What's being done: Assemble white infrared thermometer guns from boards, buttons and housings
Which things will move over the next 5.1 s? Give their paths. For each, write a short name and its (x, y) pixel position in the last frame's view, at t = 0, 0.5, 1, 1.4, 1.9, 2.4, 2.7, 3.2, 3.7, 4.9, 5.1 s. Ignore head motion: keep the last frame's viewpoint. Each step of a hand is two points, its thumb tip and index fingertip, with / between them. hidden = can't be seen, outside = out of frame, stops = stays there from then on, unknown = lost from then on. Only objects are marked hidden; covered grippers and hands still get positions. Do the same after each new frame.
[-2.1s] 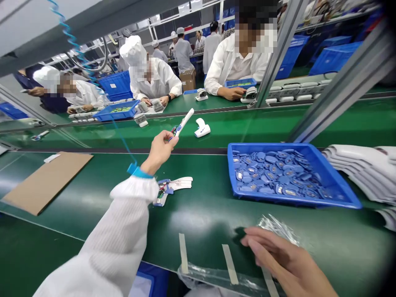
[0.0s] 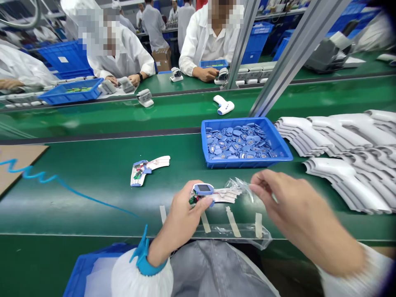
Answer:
thermometer half-shell with circuit board: (210, 194) (208, 199) (210, 200) (217, 196) (236, 194) (217, 204) hidden hidden hidden (201, 171) (199, 171)
white housing cover: (331, 171) (344, 175) (283, 192) (223, 210) (232, 209) (221, 214) (229, 220) (237, 219) (228, 208) (201, 178) (200, 178)
left hand: (211, 196)/(210, 190) (206, 194)/(205, 193) (205, 183)/(214, 194) (226, 210)/(222, 195) (221, 211)/(217, 190) (231, 224)/(220, 212) (238, 226)/(234, 214) (245, 226)/(244, 213) (235, 217)/(228, 211) (202, 178)/(202, 177) (202, 179)/(202, 175)
right hand: (256, 190)/(256, 196) (347, 181)/(364, 183) unknown

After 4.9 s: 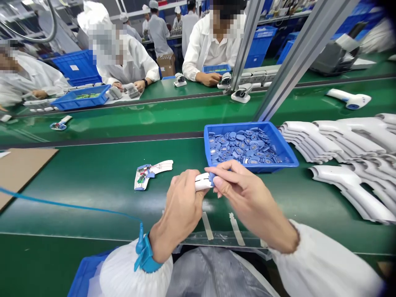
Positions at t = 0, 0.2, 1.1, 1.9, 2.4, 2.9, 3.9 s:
thermometer half-shell with circuit board: (203, 177) (201, 176) (223, 207) (203, 206) (152, 127) (246, 107) (246, 107)
thermometer half-shell with circuit board: (149, 173) (149, 173) (149, 173) (149, 173) (149, 173) (156, 177) (200, 196)
white housing cover: (203, 184) (202, 184) (228, 213) (205, 211) (152, 123) (246, 104) (246, 104)
small blue cap: (212, 179) (210, 175) hidden (191, 182) (167, 106) hidden hidden
left hand: (204, 184)/(204, 183) (204, 185)/(205, 180) (209, 187)/(206, 209) (197, 170)/(196, 191) (134, 115)/(136, 129) (161, 177)/(153, 177) (189, 204)/(201, 200)
right hand: (214, 178)/(202, 170) (212, 180)/(201, 168) (219, 215)/(213, 220) (200, 208)/(202, 219) unknown

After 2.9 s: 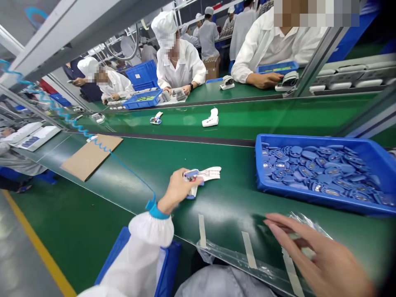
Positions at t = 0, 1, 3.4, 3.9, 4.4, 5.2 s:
thermometer half-shell with circuit board: (197, 178) (249, 213) (273, 217) (319, 223) (347, 231) (286, 248)
thermometer half-shell with circuit board: (157, 119) (157, 119) (157, 119) (157, 119) (239, 119) (192, 173)
white housing cover: outside outside (296, 241) (315, 224) (339, 218) (291, 261)
left hand: (203, 180)/(194, 177) (234, 218)/(250, 218) (282, 232)/(278, 230) (230, 126)/(224, 125) (232, 112)/(225, 111) (314, 276)/(303, 262)
right hand: (273, 233)/(270, 220) (303, 244)/(296, 252) (279, 241)/(286, 220) (316, 250)/(309, 239) (332, 252)/(318, 227) (291, 238)/(294, 250)

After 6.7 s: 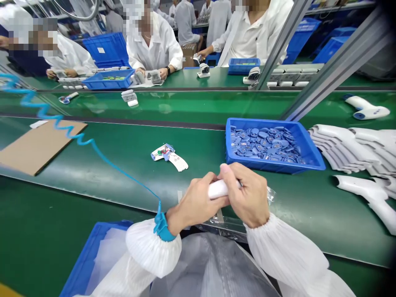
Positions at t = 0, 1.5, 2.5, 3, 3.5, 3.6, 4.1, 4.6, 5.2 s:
thermometer half-shell with circuit board: (218, 184) (247, 178) (249, 180) (255, 165) (256, 181) (258, 181) (236, 178) (195, 142) (193, 88)
thermometer half-shell with circuit board: (169, 156) (169, 156) (169, 156) (169, 156) (169, 156) (169, 156) (169, 156) (169, 156) (185, 159)
white housing cover: (218, 191) (239, 179) (245, 179) (254, 169) (256, 184) (258, 185) (239, 182) (194, 140) (193, 86)
small blue cap: hidden (239, 156) (245, 172) (225, 177) (210, 180) (214, 181) (201, 166) (215, 144) hidden
left hand: (231, 197)/(224, 188) (233, 167)/(235, 177) (237, 179)/(237, 178) (237, 185)/(237, 184) (222, 169)/(214, 186) (221, 169)/(213, 185) (210, 154)/(209, 172) (181, 136)/(174, 148) (187, 167)/(182, 163)
right hand: (225, 167)/(225, 185) (244, 156)/(241, 156) (250, 179)/(243, 170) (247, 179)/(237, 173) (227, 199)/(222, 193) (228, 202)/(222, 193) (215, 195)/(213, 196) (243, 189)/(243, 178) (227, 179)/(222, 180)

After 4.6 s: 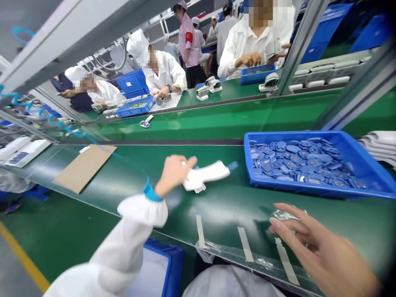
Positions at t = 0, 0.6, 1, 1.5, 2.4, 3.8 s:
thermometer half-shell with circuit board: (207, 176) (201, 124) stops
thermometer half-shell with circuit board: (198, 187) (199, 185) (239, 216) (246, 207) (256, 222) (268, 230)
white housing cover: (206, 173) (201, 122) stops
white housing cover: outside outside outside outside (301, 236) (276, 245)
left hand: (196, 159)/(189, 171) (204, 190)/(199, 186) (253, 222)/(244, 217) (243, 205)/(236, 201) (248, 201)/(257, 214) (267, 254)/(261, 230)
right hand: (273, 223)/(272, 206) (250, 210)/(245, 208) (253, 213)/(249, 221) (310, 228)/(318, 233) (329, 253)/(328, 239) (274, 260)/(269, 266)

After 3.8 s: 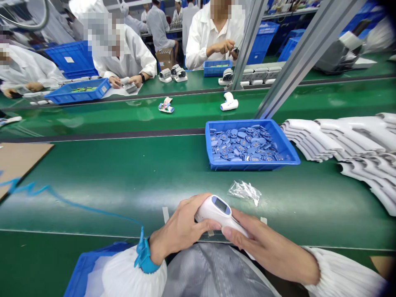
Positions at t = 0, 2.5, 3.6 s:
thermometer half-shell with circuit board: (222, 206) (230, 202) (198, 198)
white housing cover: (224, 219) (227, 214) (192, 196)
left hand: (222, 227)/(219, 207) (248, 229)/(242, 220) (199, 184)/(198, 189)
right hand: (226, 231)/(224, 236) (234, 182)/(241, 205) (225, 148)/(215, 142)

